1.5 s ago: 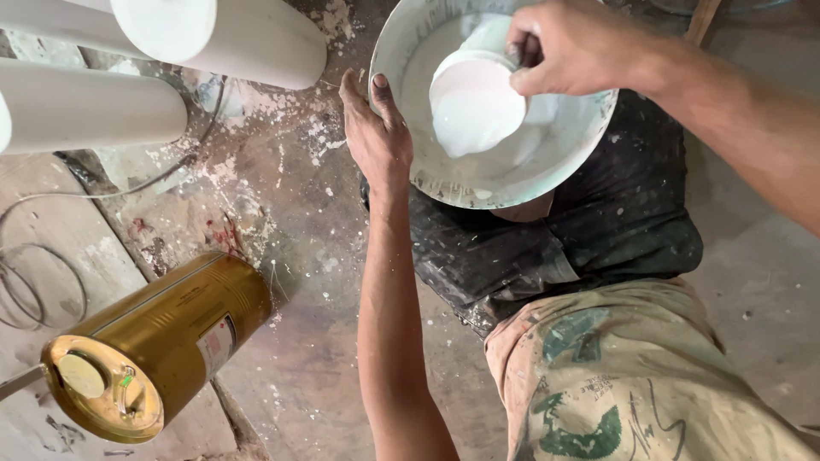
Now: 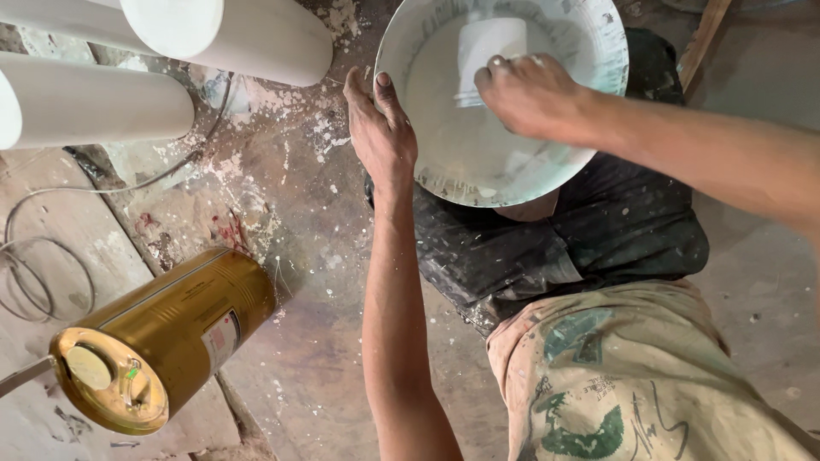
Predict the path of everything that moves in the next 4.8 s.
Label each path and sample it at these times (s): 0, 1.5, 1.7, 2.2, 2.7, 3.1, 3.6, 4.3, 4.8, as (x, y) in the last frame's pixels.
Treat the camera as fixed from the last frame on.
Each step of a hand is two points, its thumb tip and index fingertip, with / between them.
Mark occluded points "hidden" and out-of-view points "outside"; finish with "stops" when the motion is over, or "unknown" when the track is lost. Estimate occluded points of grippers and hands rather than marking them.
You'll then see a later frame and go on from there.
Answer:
white plastic mug: (491, 59) (462, 133) (484, 117) (516, 39) (497, 54) (486, 83) (470, 94) (459, 122) (476, 139)
left hand: (378, 77)/(350, 68) (381, 79)/(352, 72) (377, 76)/(350, 69) (375, 76)/(344, 69) (375, 81)/(342, 72) (433, 132)/(411, 98) (452, 136)/(449, 113) (463, 126)/(456, 118) (495, 139)/(484, 130)
right hand: (519, 90)/(502, 76) (485, 116)/(488, 108) (519, 104)/(521, 90) (557, 84)/(567, 44) (544, 107)/(549, 80) (515, 135)/(520, 110) (503, 123)/(506, 85) (520, 45)/outside (528, 43)/outside

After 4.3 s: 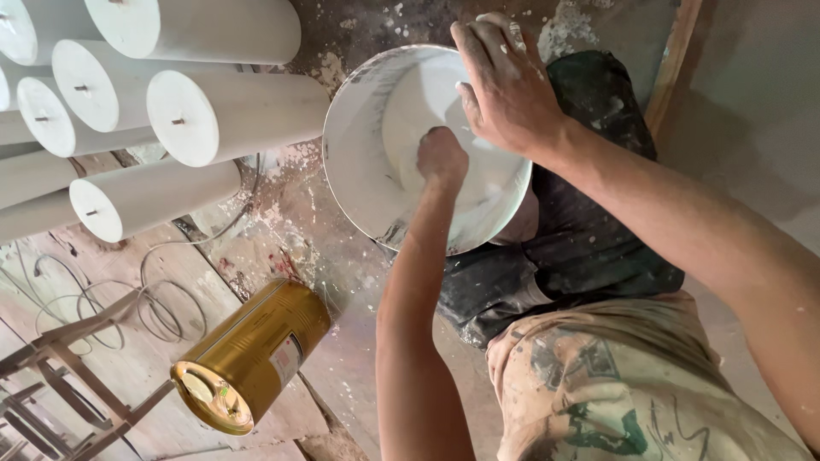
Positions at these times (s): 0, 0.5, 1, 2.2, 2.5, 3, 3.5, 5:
white plastic mug: (448, 143) (468, 157) (458, 126) (404, 111) (403, 115) (459, 114) (484, 156) (315, 152)
left hand: (453, 147)/(446, 139) (485, 154)/(475, 146) (435, 141)/(426, 142) (431, 145)/(424, 133) (428, 130)/(416, 116) (475, 147)/(470, 128) (470, 149)/(463, 136) (359, 224)/(335, 223)
right hand: (463, 88)/(463, 26) (469, 87)/(460, 37) (471, 69)/(470, 27) (477, 62)/(476, 23) (473, 67)/(474, 30) (477, 71)/(473, 33) (473, 67)/(471, 24) (476, 61)/(478, 26)

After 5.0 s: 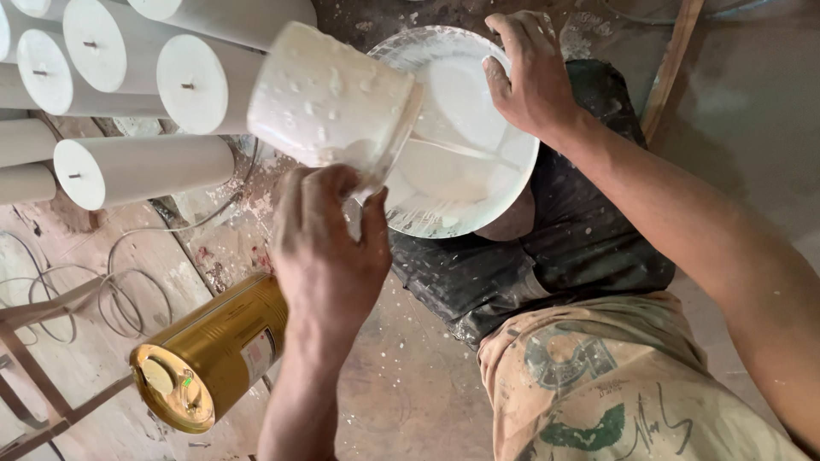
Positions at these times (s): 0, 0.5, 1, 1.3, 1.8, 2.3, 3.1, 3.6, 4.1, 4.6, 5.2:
white plastic mug: (336, 105) (412, 98) (444, 111) (474, 139) (487, 151) (397, 122) (377, 117) (431, 98) (449, 102) (489, 146) (436, 135)
left hand: (369, 186)/(347, 179) (429, 131)/(416, 115) (451, 140)/(449, 121) (472, 153)/(470, 135) (465, 148)/(456, 143) (395, 155)/(375, 141) (392, 190)/(382, 186) (435, 132)/(432, 116) (454, 134)/(454, 117) (485, 155)/(479, 139) (419, 156)/(411, 136)

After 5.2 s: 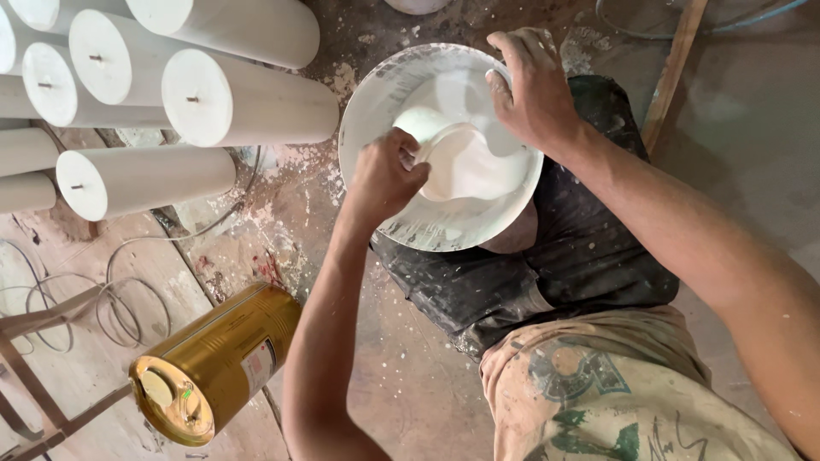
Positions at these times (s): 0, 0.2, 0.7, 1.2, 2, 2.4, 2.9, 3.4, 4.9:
white plastic mug: (438, 147) (409, 132) (371, 121) (417, 129) (454, 111) (490, 146) (482, 158) (401, 138) (457, 142)
left hand: (422, 168)/(413, 148) (401, 171)/(388, 152) (391, 199)/(373, 184) (429, 188)/(418, 177) (452, 147)/(454, 126) (475, 160)/(475, 144) (455, 160)/(447, 149) (412, 183)/(395, 162) (424, 156)/(408, 130)
right hand: (493, 72)/(495, 38) (495, 73)/(494, 38) (493, 74)/(494, 38) (493, 78)/(494, 40) (496, 75)/(498, 37) (499, 73)/(500, 33) (498, 69)/(499, 30) (497, 70)/(498, 29) (468, 137)/(467, 119)

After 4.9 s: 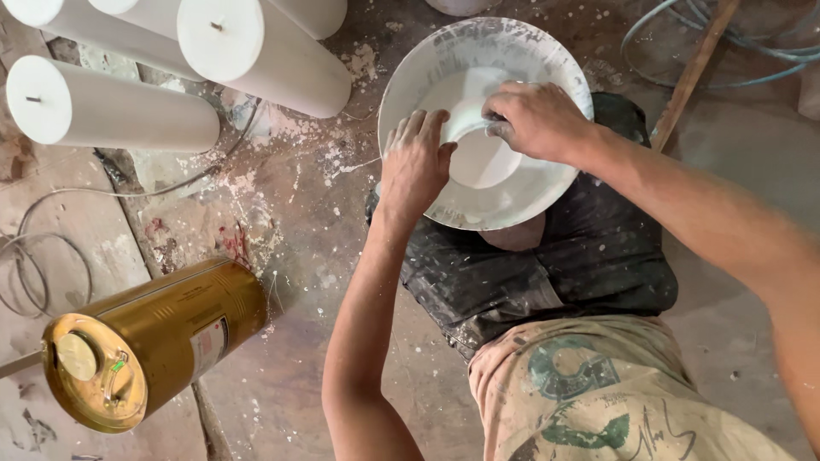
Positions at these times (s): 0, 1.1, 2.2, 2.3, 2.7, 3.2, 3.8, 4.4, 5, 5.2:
white plastic mug: (479, 138) (474, 136) (502, 114) (505, 109) (509, 76) (489, 87) (499, 95) (482, 106) (474, 103) (473, 112)
left hand: (448, 145)/(439, 115) (403, 143)/(374, 91) (399, 117)/(359, 94) (399, 118)/(359, 95) (400, 118)/(362, 98) (408, 118)/(365, 95) (411, 109)/(366, 92) (399, 98)/(357, 83) (391, 96)/(355, 80) (388, 93)/(348, 79)
right hand: (491, 135)/(493, 119) (446, 159)/(447, 155) (532, 117)/(539, 87) (536, 114)/(544, 85) (527, 122)/(538, 96) (506, 146)/(514, 121) (488, 138)/(480, 118) (463, 128)/(448, 118) (457, 137)/(446, 126) (457, 142)/(450, 136)

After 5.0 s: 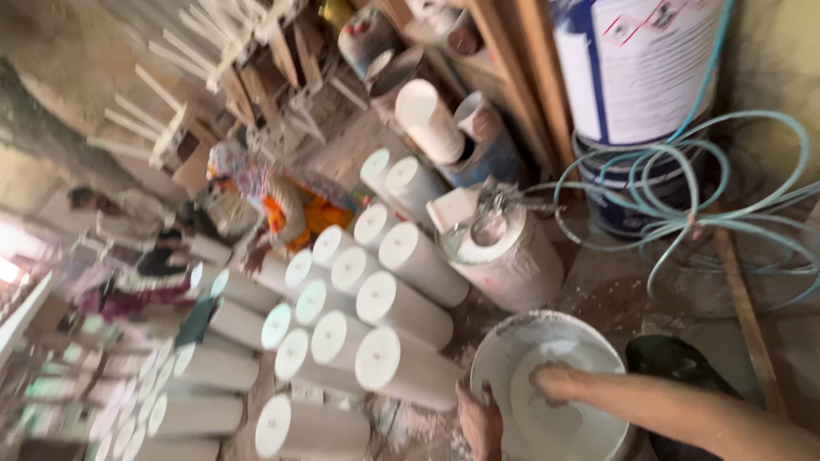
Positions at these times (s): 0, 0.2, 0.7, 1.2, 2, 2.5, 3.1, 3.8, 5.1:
white plastic mug: (556, 369) (556, 376) (549, 384) (553, 384) (558, 383) (537, 413) (548, 364) (554, 345) (576, 341)
left hand: (485, 377)/(457, 371) (483, 376)/(453, 372) (479, 386)/(446, 378) (486, 398)/(444, 379) (497, 382)/(459, 375) (491, 374)/(459, 373) (477, 372)/(458, 371) (480, 368)/(461, 364) (482, 359)/(469, 361)
right hand: (552, 401)/(540, 393) (551, 405)/(545, 401) (539, 419)/(537, 404) (534, 391)/(524, 379) (538, 404)/(538, 389) (541, 402)/(547, 399) (571, 355)/(569, 338) (578, 352)/(570, 332) (566, 365)/(561, 357)

